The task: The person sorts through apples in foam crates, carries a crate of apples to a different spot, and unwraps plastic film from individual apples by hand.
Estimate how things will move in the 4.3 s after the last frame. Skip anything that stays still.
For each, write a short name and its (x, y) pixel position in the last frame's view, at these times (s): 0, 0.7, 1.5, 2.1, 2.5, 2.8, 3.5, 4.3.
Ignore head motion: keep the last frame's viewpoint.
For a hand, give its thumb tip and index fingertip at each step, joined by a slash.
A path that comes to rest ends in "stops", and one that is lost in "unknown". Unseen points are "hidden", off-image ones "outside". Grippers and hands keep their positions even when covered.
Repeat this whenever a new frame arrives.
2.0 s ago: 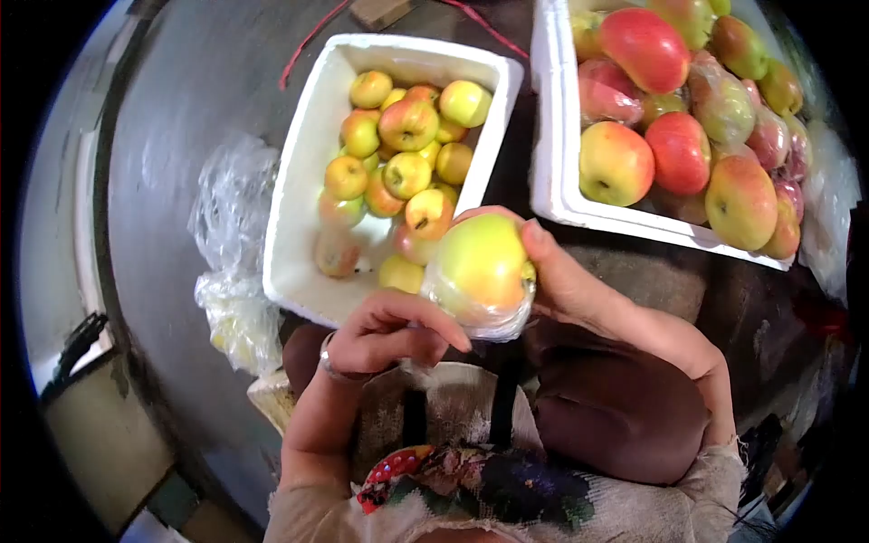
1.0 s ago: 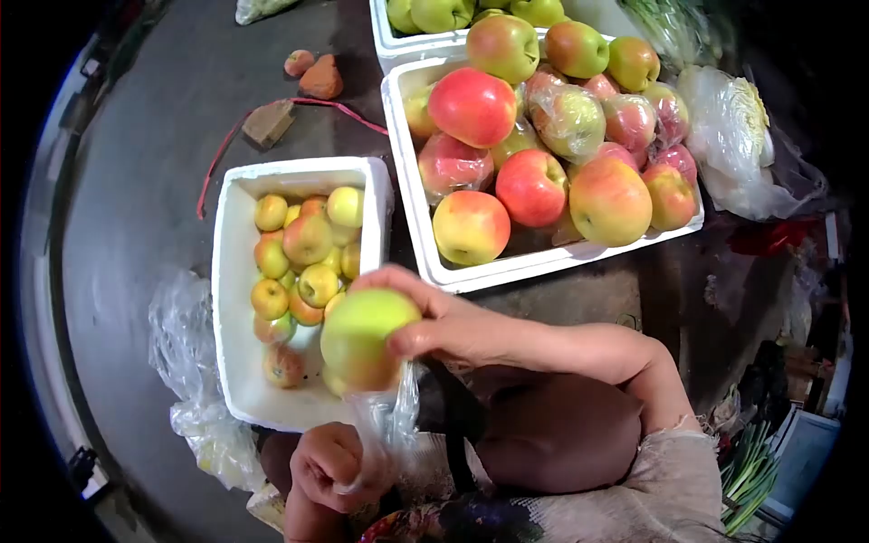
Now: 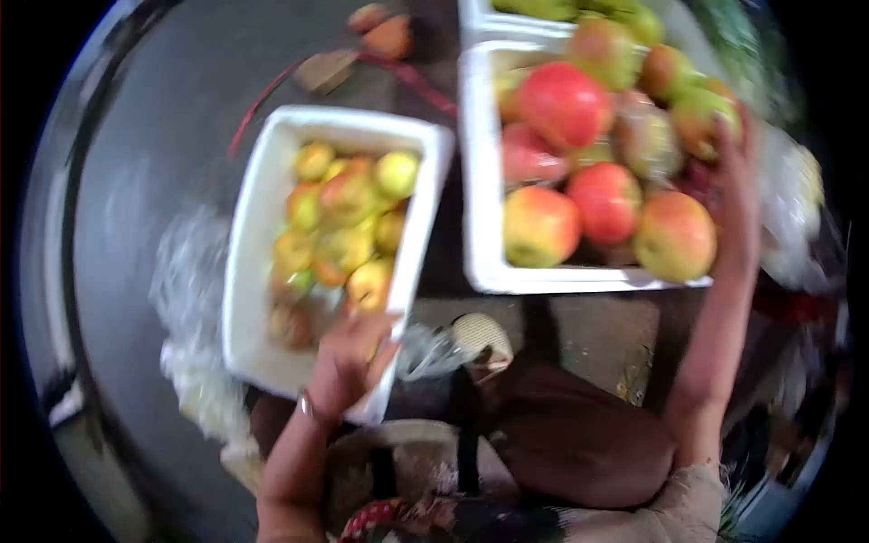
green-red apple in plastic film: (289, 282) (289, 282) (295, 281) (299, 280) (293, 297) (353, 326) stops
left hand: (393, 347)/(391, 322) (297, 299)/(281, 274) (304, 300)/(289, 267) (311, 297)/(288, 261) (312, 312)/(287, 275) (313, 322)/(346, 279) (292, 313)/(368, 286) (308, 325)/(366, 297)
right hand: (722, 118)/(730, 108) (463, 361)/(442, 332) (446, 374)/(425, 354) (435, 372)/(419, 357) (432, 361)/(412, 340) (400, 358)/(383, 289) (401, 342)/(394, 311) (412, 349)/(405, 315)

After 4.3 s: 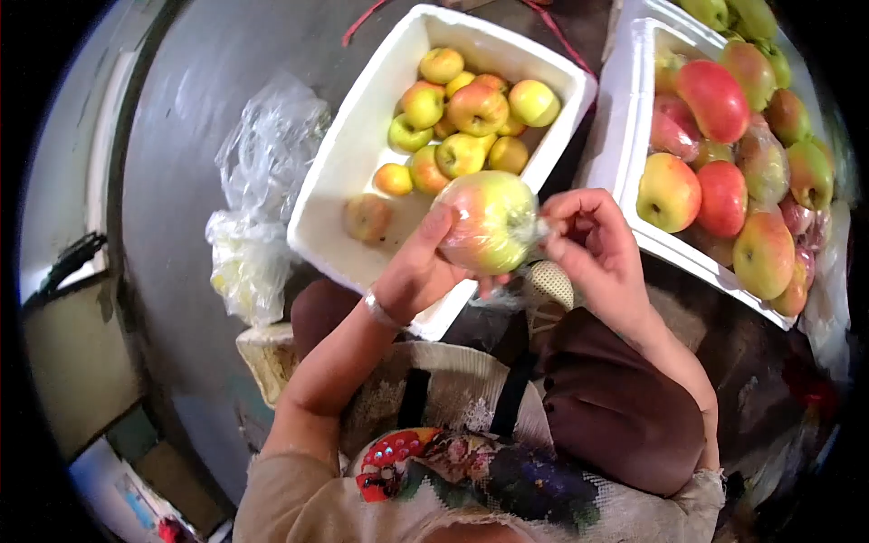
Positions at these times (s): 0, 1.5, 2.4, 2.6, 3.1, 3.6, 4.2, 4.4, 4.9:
green-red apple in plastic film: (486, 223) (825, 250) stops
large yellow-red apple: (426, 254) (426, 254) (425, 254) (417, 243) (515, 239) (569, 256) (781, 184) (783, 176) (770, 162)
left hand: (438, 201)/(498, 197) (402, 251)/(402, 231) (429, 274)/(426, 239) (416, 268)/(421, 223) (499, 308)/(504, 178) (562, 338)/(554, 142) (496, 215)/(503, 175) (423, 210)/(435, 170) (424, 246)/(425, 216)
right hand: (545, 258)/(550, 221) (816, 262)/(846, 260) (695, 286)/(703, 253) (618, 292)/(612, 255) (549, 295)/(552, 204) (588, 339)/(613, 183) (762, 215)/(812, 177) (764, 203)/(810, 170) (701, 256)/(723, 205)

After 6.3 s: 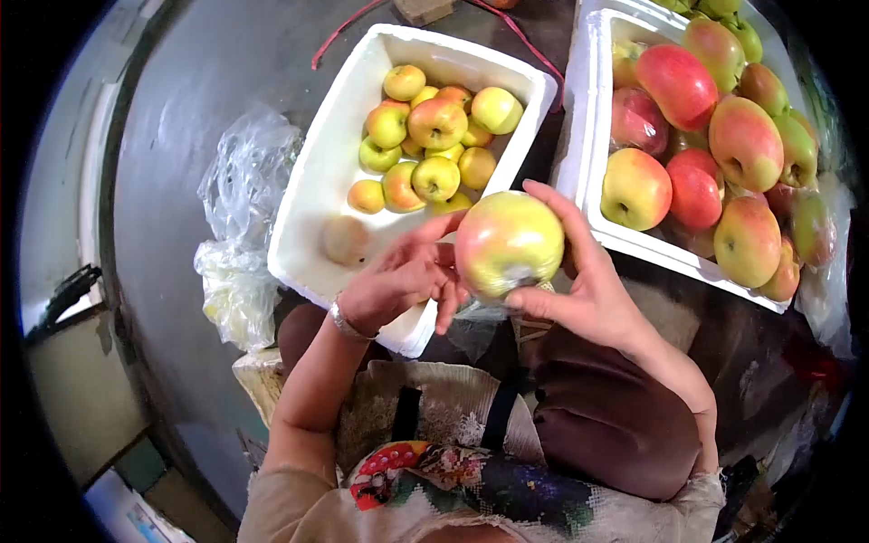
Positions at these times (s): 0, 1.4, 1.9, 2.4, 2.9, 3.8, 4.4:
red and yellow-green apple: (509, 247) (511, 245) (508, 307) (523, 345) (504, 285) (445, 243) (397, 217)
clear plastic film: (513, 265) (501, 252) (504, 263) (512, 273) (526, 230) (522, 276) (502, 286)
left hand: (437, 259)/(478, 217) (471, 270)/(463, 273) (451, 247)/(445, 245) (451, 247)/(447, 243) (506, 323)/(488, 251) (428, 259)/(421, 200) (340, 207)/(416, 196)
right hand: (514, 302)/(526, 194) (538, 222)/(500, 240) (540, 281)/(486, 283) (563, 352)/(481, 295) (531, 264)/(499, 244) (521, 309)/(504, 314) (506, 349)/(495, 319)

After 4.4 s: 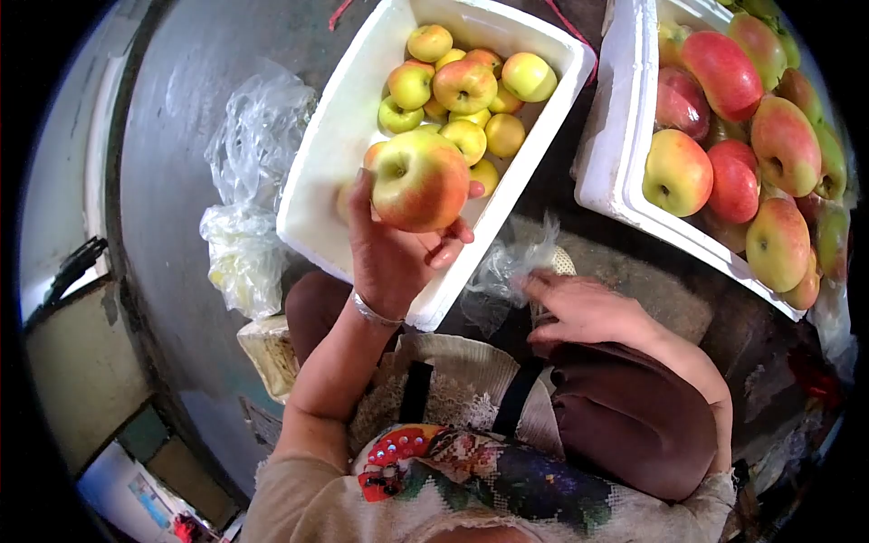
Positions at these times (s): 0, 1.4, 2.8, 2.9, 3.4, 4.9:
red and yellow-green apple: (418, 181) (746, 284) (824, 228) stops
clear plastic film: (523, 261) hidden (533, 240) stops
yellow apple with a blemish: (424, 150) (424, 150) (424, 150) (424, 150) (422, 155) (535, 250)
left hand: (358, 166)/(444, 158) (602, 246)/(620, 260) (415, 206)/(410, 180) (418, 201)/(409, 174) (436, 183)/(432, 123) (501, 186)/(531, 182)
right hand: (528, 329)/(517, 296) (722, 364)/(811, 240) (830, 256)/(852, 254) (832, 263)/(851, 254) (593, 265)/(588, 242) (564, 273)/(545, 197)

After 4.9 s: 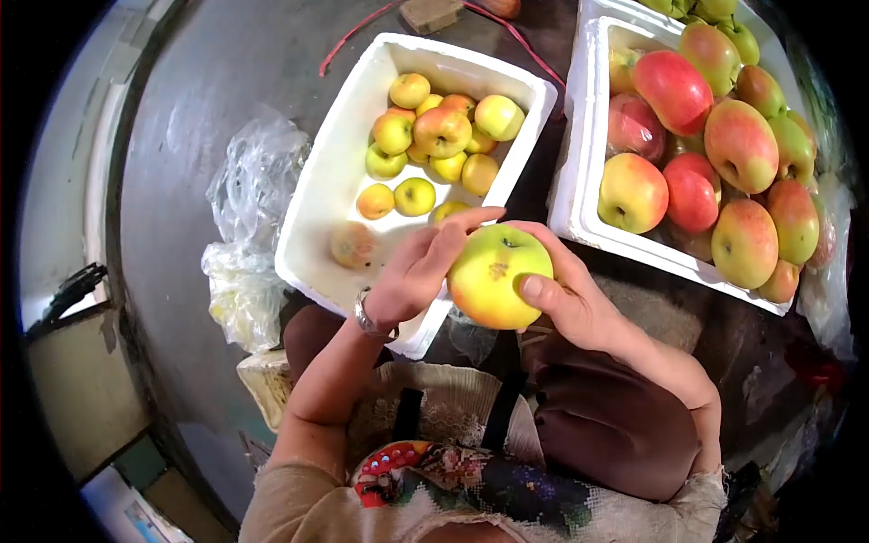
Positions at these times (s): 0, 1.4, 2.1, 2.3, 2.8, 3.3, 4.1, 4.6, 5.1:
clear plastic film: (511, 270) (511, 270) (511, 270) (511, 270) (511, 270) (511, 270) (518, 300) (512, 270) (527, 283)
yellow apple with a blemish: (500, 276) (477, 253) (512, 283) (603, 258) (548, 280) (558, 304) (577, 307) (576, 328) (588, 304)
left hand: (461, 222)/(495, 217) (475, 266)/(469, 197) (468, 270)/(485, 225) (453, 269)/(495, 234) (447, 223)/(464, 207) (452, 253)/(463, 234) (498, 314)/(499, 300) (505, 296)/(498, 294) (501, 294)/(498, 291)
right hand: (517, 291)/(505, 228) (535, 245)/(499, 250) (516, 343)/(517, 218) (605, 346)/(629, 175) (553, 343)/(548, 235) (576, 309)/(548, 270) (588, 290)/(551, 265) (591, 309)/(550, 268) (600, 293)/(574, 259)

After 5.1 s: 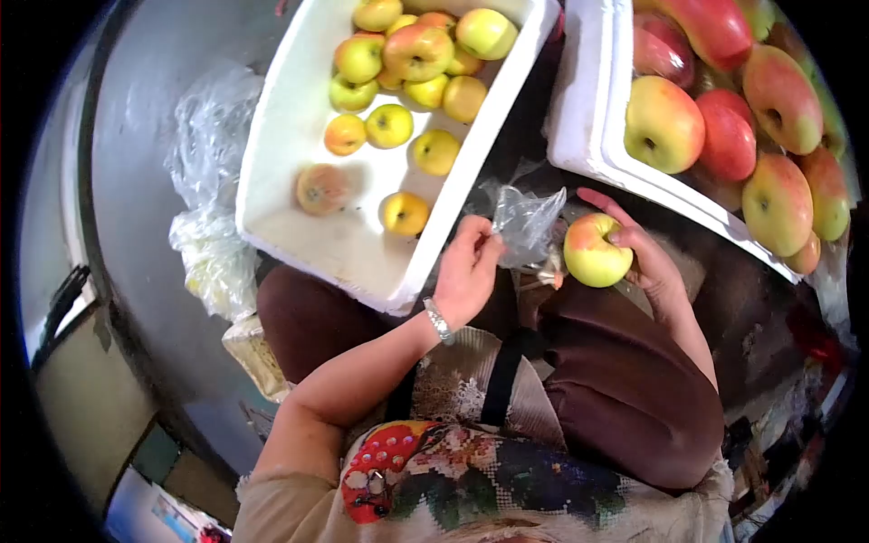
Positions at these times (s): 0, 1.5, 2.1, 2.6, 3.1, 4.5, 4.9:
clear plastic film: (525, 224) (472, 235) stops
yellow apple with a blemish: (597, 250) (539, 233) (383, 127) (409, 117) hidden (375, 109) (375, 109)
bruised orange apple in plastic film: (322, 189) (343, 195) (280, 165) (297, 149) (308, 126) (325, 157) (353, 166)
left hand: (496, 238)/(492, 234) (356, 199)/(356, 163) (246, 156)/(295, 113) (254, 146)/(326, 110) (300, 169)/(340, 104) (302, 154)/(370, 116) (323, 151)/(392, 119)
right hand: (614, 239)/(581, 196) (604, 195)/(498, 200) (398, 174)/(363, 86) (426, 139)/(395, 103) (382, 150)/(370, 88) (434, 121)/(432, 108) (420, 151)/(425, 149)

